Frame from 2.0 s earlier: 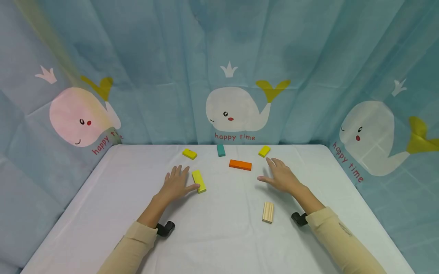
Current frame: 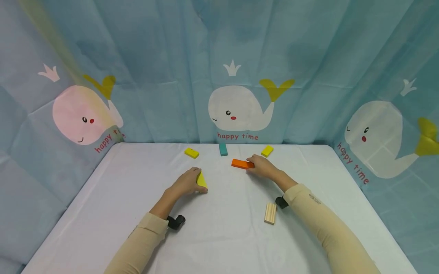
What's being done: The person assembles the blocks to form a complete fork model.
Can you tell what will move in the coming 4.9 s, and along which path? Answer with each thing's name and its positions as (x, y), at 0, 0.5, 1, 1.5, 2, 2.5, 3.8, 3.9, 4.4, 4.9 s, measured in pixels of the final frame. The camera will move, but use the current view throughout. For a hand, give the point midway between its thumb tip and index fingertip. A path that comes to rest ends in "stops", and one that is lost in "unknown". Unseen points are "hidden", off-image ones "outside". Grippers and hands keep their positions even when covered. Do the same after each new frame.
long yellow block: (202, 180) (201, 180) (201, 180) (202, 180) (209, 182) (219, 183) (231, 186) stops
left hand: (199, 181) (199, 181) (199, 182) (200, 182) (208, 184) (218, 184) (231, 187) unknown

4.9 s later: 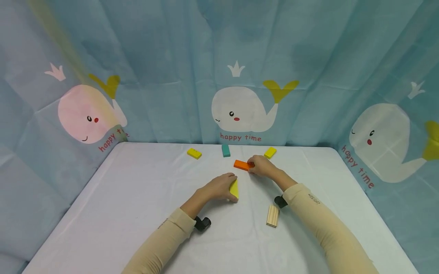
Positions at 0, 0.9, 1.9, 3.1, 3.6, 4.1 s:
long orange block: (244, 166) (244, 166) (237, 170) (234, 172) stops
right hand: (244, 168) (241, 168) (235, 172) (231, 175) stops

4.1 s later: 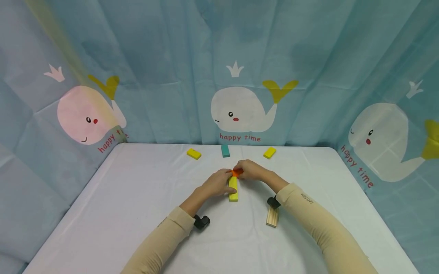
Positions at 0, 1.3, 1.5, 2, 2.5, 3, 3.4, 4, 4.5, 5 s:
right hand: (231, 175) (242, 175) (247, 177) (257, 187) (263, 201) (265, 214) (266, 219) stops

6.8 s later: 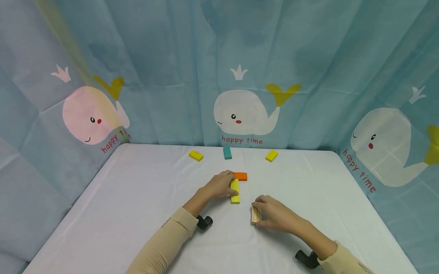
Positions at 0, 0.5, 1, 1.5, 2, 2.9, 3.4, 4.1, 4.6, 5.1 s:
striped natural wood block: (256, 215) (249, 213) (244, 213) (240, 212) (237, 212) stops
right hand: (251, 217) (243, 216) (238, 217) (233, 216) stops

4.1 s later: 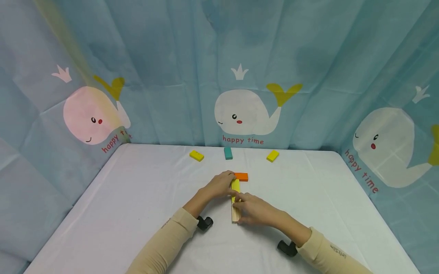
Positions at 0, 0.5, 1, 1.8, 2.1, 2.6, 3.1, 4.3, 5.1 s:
right hand: (231, 218) (232, 217) (232, 218) (237, 205) (244, 190) (252, 174) (259, 164) (266, 156) (267, 156)

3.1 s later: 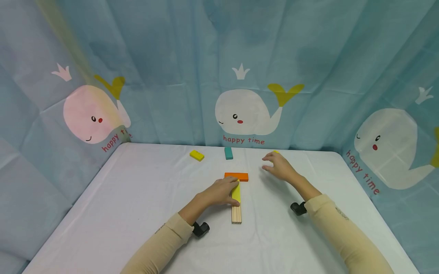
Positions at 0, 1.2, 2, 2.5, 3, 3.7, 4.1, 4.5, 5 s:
right hand: (259, 164) (266, 156) (268, 156) (269, 157) (269, 158) (268, 158) (265, 157) stops

